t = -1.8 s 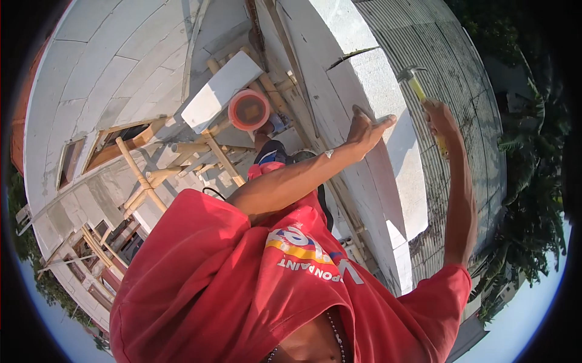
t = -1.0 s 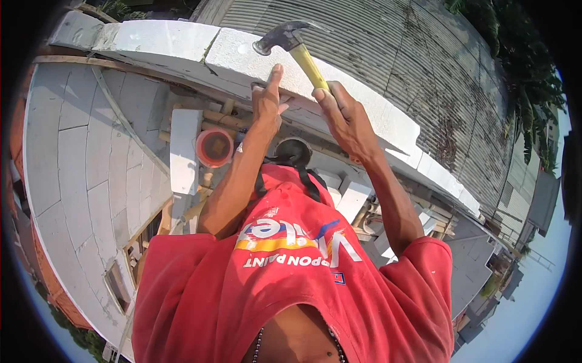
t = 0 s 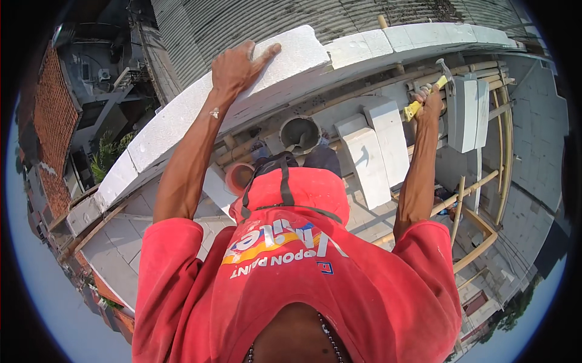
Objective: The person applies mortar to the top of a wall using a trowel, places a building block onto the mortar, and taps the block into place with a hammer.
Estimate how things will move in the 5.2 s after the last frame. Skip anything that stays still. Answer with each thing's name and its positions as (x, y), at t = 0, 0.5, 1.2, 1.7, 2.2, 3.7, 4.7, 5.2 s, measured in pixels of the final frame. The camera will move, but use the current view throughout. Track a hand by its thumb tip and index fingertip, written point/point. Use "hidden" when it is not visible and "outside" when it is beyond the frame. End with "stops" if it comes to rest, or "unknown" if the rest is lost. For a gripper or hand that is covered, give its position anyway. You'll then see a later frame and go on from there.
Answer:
yellow-handled claw hammer: (431, 90) (391, 97) (240, 100) (218, 115) (116, 137) hidden (387, 131) (354, 80)
left hand: (281, 52)/(250, 52) (280, 52)/(249, 55) (199, 87)/(187, 95) (194, 87)/(193, 79) (153, 143)/(154, 124) (149, 152)/(152, 132) (241, 75)/(234, 58) (238, 79)/(233, 70)
right hand: (430, 80)/(423, 85) (391, 92)/(384, 100) (293, 102)/(310, 99) (271, 111)/(289, 113) (188, 105)/(218, 103) (154, 61)/(171, 47) (407, 120)/(399, 128) (365, 68)/(358, 80)

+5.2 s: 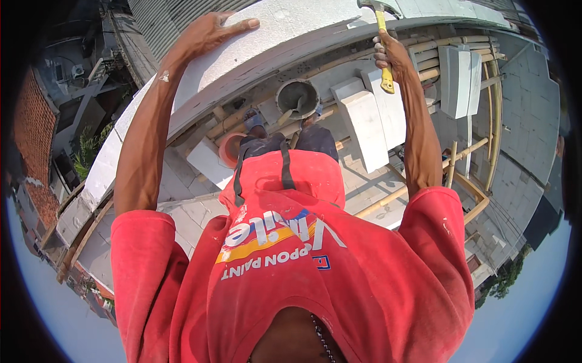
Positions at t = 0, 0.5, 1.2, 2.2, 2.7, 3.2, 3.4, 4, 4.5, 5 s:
yellow-handled claw hammer: (383, 38) (402, 21) hidden (398, 13) stops
wooden-handled trowel: (293, 110) (293, 110) (293, 110) (346, 97) (345, 43) (361, 28) (360, 43) (262, 75) (137, 112) (166, 98)
left hand: (256, 30)/(241, 26) (249, 24)/(228, 25) (195, 29)/(185, 33) (218, 22)/(204, 28) (229, 26)/(213, 29) (232, 24)/(216, 28) (233, 25)/(217, 29) (92, 89)/(90, 75) (119, 154)/(104, 164) (119, 158)/(104, 167)
right hand: (382, 29)/(375, 41) (414, 18)/(401, 17) (336, 85)/(332, 95) (347, 122)/(337, 122) (343, 71)/(345, 63) (368, 45)/(354, 49) (367, 61)/(351, 66) (312, 121)/(309, 91) (172, 116)/(167, 91) (199, 44)/(209, 80)

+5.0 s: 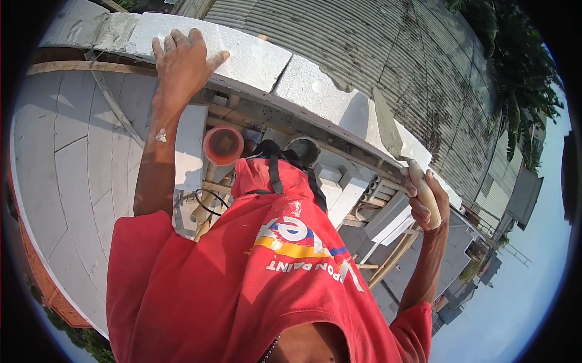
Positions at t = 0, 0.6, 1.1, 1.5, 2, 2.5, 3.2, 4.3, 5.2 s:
wooden-handled trowel: (399, 154) (430, 118) (393, 90) (343, 48) (325, 37) (377, 51) (358, 62) (404, 134) (329, 82)
left hand: (222, 52)/(192, 31) (226, 52)/(191, 27) (228, 64)/(190, 38) (238, 70)/(199, 40) (242, 67)/(201, 35) (246, 62)/(200, 30) (244, 67)/(200, 28) (201, 88)/(174, 37) (210, 89)/(189, 35)
right hand: (430, 168)/(405, 169) (421, 146)/(424, 136) (413, 103)/(409, 92) (373, 55)/(364, 44) (362, 45)/(356, 36) (400, 63)/(404, 72) (380, 76)/(398, 88) (414, 137)/(417, 141) (346, 84)/(350, 91)

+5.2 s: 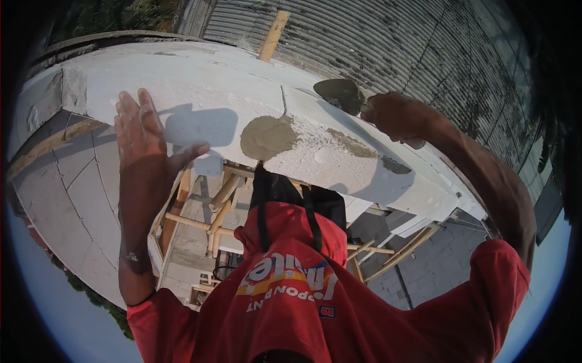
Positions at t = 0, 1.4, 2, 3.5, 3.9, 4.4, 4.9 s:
wooden-handled trowel: (353, 102) (188, 34) (390, 166) (392, 157) (433, 171) (364, 177) (356, 175)
left hand: (191, 146)/(142, 90) (213, 137)/(147, 85) (223, 122)/(165, 75) (199, 100)/(175, 56) (191, 105)/(169, 64) (282, 149)/(290, 118) (279, 164)/(301, 138)
right hand: (372, 120)/(377, 126) (227, 32)/(243, 37) (392, 205)/(398, 187) (390, 187)/(399, 173) (428, 205)/(440, 192) (368, 207)/(380, 199) (348, 209)/(361, 192)

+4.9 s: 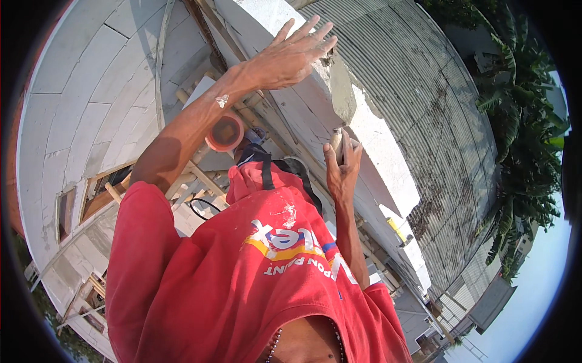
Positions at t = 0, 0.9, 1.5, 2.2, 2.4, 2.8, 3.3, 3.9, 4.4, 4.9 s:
wooden-handled trowel: (343, 109) (314, 100) (306, 112) (311, 109) (317, 116) (313, 104) (290, 132) (284, 115) (310, 113) (313, 113)
left hand: (305, 62)/(332, 42) (249, 120)/(236, 99) (242, 144)/(229, 126) (235, 156)/(222, 143) (230, 161)/(215, 150) (228, 167)/(214, 157) (208, 201)/(195, 190) (210, 226)/(198, 218) (233, 211)/(220, 203) (226, 205)/(212, 197)
right hand: (327, 148)/(342, 132) (312, 123)/(311, 121) (297, 141)/(305, 134) (304, 136)/(309, 130) (313, 141)/(313, 138) (305, 131)/(311, 125) (289, 152)/(295, 142) (283, 136)/(290, 126) (304, 139)/(308, 141) (304, 137)/(311, 131)

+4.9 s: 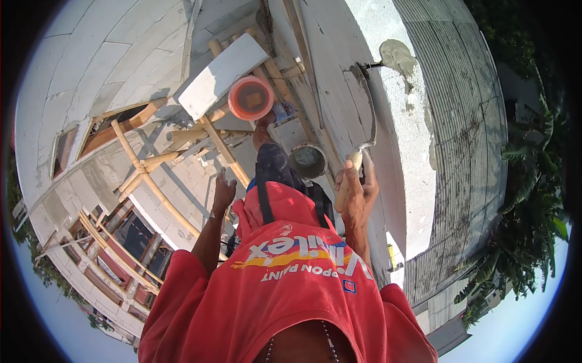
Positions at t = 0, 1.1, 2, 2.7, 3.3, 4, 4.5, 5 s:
yellow-handled claw hammer: (392, 258) (392, 258) (392, 258) (389, 256) (398, 259) (423, 196) hidden hidden
wooden-handled trowel: (368, 134) (404, 115) (303, 272) (298, 280) (292, 264) (287, 246) (277, 231) (282, 209)
left hand: (233, 182)/(221, 168) (248, 125)/(244, 112) (343, 204)/(342, 191) (381, 249)/(395, 256) (392, 258)/(427, 248) (415, 189)/(448, 190) (302, 149)/(303, 130) (303, 146)/(299, 142)
right hand: (350, 161)/(357, 150) (412, 129)/(388, 134) (289, 270)/(288, 266) (292, 280)/(287, 278) (287, 263)/(283, 261) (283, 246)/(277, 242) (272, 233)/(269, 227) (274, 217)/(272, 216)

